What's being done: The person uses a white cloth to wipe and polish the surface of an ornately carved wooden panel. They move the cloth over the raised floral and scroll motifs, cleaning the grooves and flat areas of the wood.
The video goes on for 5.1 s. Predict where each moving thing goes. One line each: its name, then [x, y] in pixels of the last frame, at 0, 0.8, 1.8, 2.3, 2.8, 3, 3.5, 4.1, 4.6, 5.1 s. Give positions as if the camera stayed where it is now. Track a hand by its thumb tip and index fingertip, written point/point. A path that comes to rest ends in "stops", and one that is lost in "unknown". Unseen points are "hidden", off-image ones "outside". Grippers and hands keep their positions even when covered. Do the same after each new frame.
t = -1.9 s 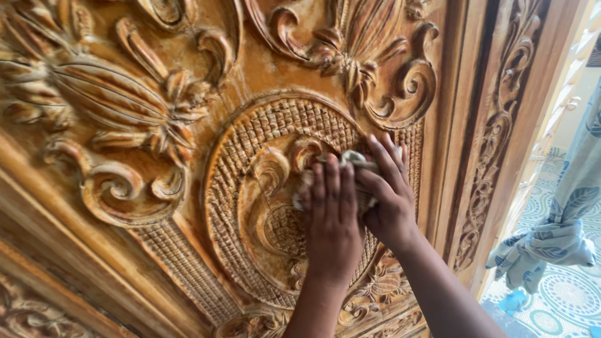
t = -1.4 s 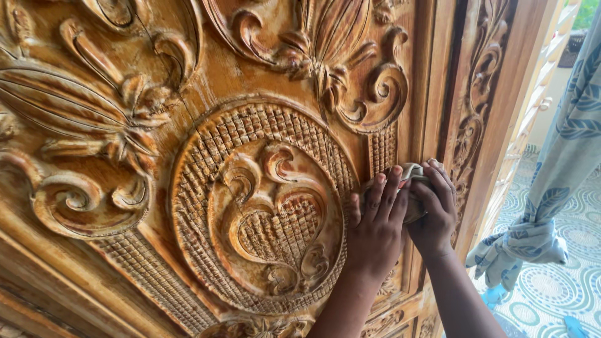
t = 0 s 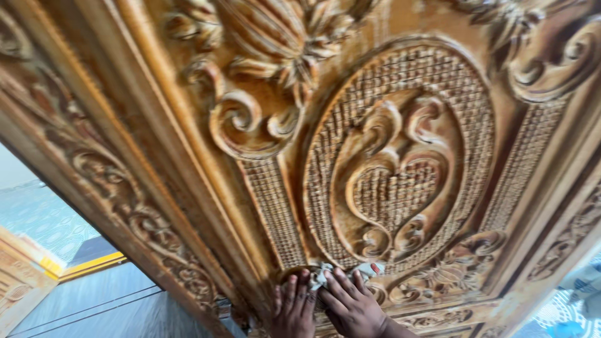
white cleaning cloth: [322, 280] [309, 300] [461, 260] [336, 293] [189, 248] [172, 237] [183, 178] outside outside outside
left hand: [309, 300]/[312, 282] [302, 310]/[299, 295] [443, 280]/[454, 258] [328, 308]/[328, 290] [201, 260]/[180, 246] [197, 253]/[166, 241] [209, 207]/[165, 172] outside outside [332, 67]/outside
right hand: [329, 308]/[324, 289] [329, 324]/[320, 317] [461, 278]/[462, 254] [350, 308]/[347, 298] [215, 282]/[191, 252] [204, 270]/[178, 245] [229, 203]/[189, 176] outside outside [335, 119]/[300, 67]

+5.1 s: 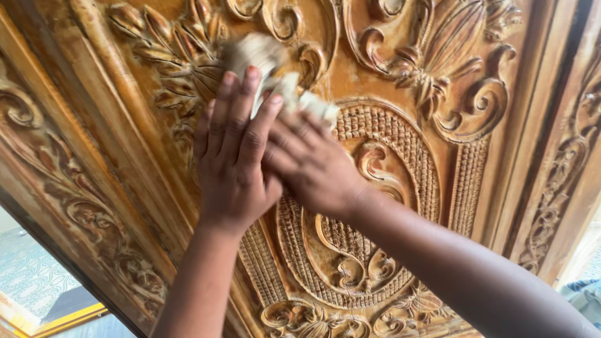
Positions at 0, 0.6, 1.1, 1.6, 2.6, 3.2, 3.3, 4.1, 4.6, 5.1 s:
white cleaning cloth: [270, 86] [364, 62] [501, 158] [502, 206] [498, 260] [406, 310] [378, 314] [373, 308] [430, 200] [310, 136]
left hand: [271, 130]/[272, 95] [354, 97]/[356, 46] [502, 170]/[530, 144] [481, 219]/[497, 191] [484, 275]/[490, 247] [397, 328]/[396, 309] [368, 332]/[365, 316] [356, 312]/[357, 305] [405, 231]/[420, 204] [284, 184]/[279, 146]
right hand: [284, 162]/[252, 130] [381, 114]/[359, 94] [494, 185]/[494, 169] [480, 231]/[486, 207] [479, 280]/[481, 265] [407, 332]/[398, 323] outside/[374, 332] [376, 333]/[366, 321] [421, 233]/[426, 205] [298, 186]/[291, 147]

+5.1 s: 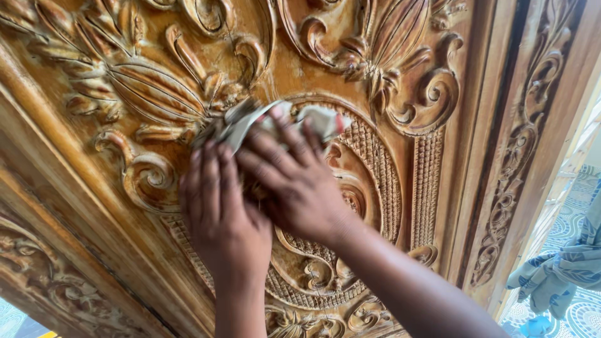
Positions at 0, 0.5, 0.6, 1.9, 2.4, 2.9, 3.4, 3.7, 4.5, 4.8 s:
white cleaning cloth: [258, 131] [255, 252] [264, 243] [292, 282] [296, 289] [395, 262] [495, 118] [554, 12] [510, 221] [470, 244]
left hand: [233, 186]/[222, 145] [267, 277]/[229, 253] [277, 276]/[235, 244] [300, 318]/[281, 287] [289, 293]/[284, 292] [389, 284]/[385, 265] [494, 141]/[508, 108] [530, 55]/outside [508, 240]/[513, 216] [472, 265]/[480, 242]
right hand: [252, 187]/[239, 145] [277, 292]/[253, 272] [279, 285]/[258, 265] [288, 317]/[286, 290] [302, 304]/[291, 305] [403, 286]/[390, 276] [476, 156]/[481, 126] [536, 68]/[546, 26] [488, 244]/[494, 223] [463, 272]/[459, 254]

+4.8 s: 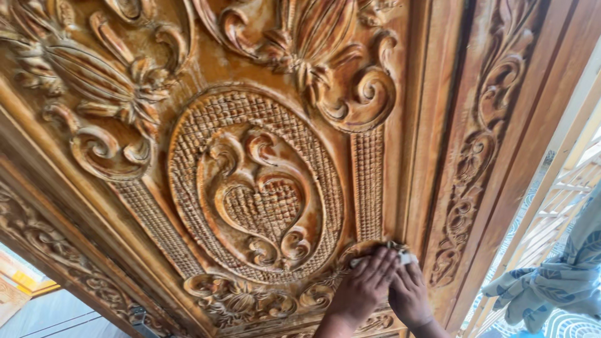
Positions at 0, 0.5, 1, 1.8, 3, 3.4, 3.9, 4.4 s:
white cleaning cloth: [394, 256] [239, 243] [78, 116] [254, 116] [73, 115] [144, 36] [374, 31] [490, 112]
left hand: [382, 277]/[394, 257] [218, 270]/[222, 246] [71, 159]/[57, 121] [244, 140]/[264, 104] [98, 185]/[43, 131] [179, 133]/[129, 43] [371, 117]/[363, 9] [450, 137]/[497, 102]
right hand: [391, 282]/[388, 264] [229, 281]/[230, 256] [111, 165]/[80, 136] [255, 165]/[261, 122] [118, 189]/[60, 159] [175, 118]/[142, 70] [355, 100]/[351, 43] [456, 152]/[472, 119]

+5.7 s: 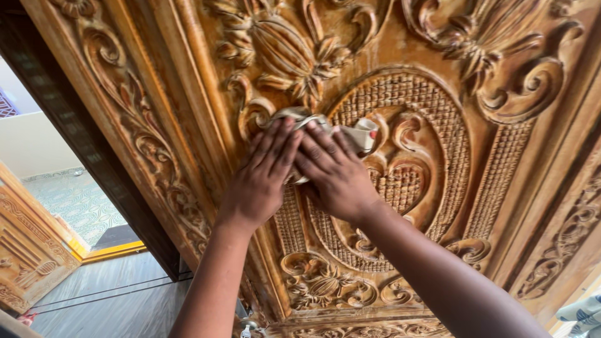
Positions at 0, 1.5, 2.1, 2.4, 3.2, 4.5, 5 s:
white cleaning cloth: [308, 131] [421, 272] [399, 279] [326, 276] [243, 265] [429, 283] [341, 291]
left hand: [272, 159]/[298, 131] [407, 303]/[417, 280] [384, 301]/[393, 282] [313, 295]/[315, 278] [236, 280]/[226, 264] [420, 299]/[424, 283] [326, 313]/[331, 292]
right hand: [298, 188]/[291, 142] [425, 298]/[416, 279] [397, 304]/[392, 286] [329, 303]/[321, 287] [249, 287]/[236, 278] [422, 305]/[420, 292] [342, 322]/[336, 302]

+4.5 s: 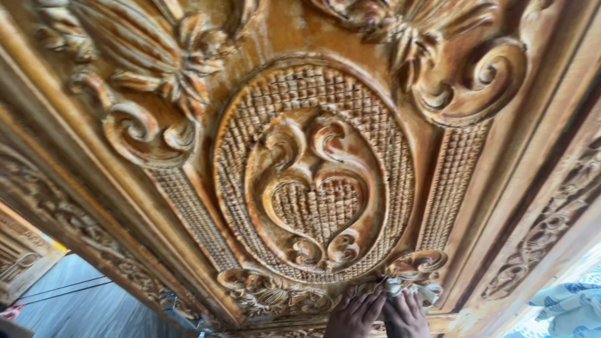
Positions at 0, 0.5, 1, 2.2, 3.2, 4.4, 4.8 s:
white cleaning cloth: [390, 289] [294, 297] [196, 291] [485, 314] [499, 165] outside [515, 43]
left hand: [376, 311]/[381, 293] [275, 324]/[280, 302] [189, 322]/[179, 295] outside/[493, 302] [520, 220]/[531, 151] outside [475, 31]/outside
right hand: [384, 310]/[381, 297] [295, 330]/[289, 309] [200, 326]/[186, 303] outside/[510, 317] [462, 214]/[471, 172] outside [449, 89]/outside

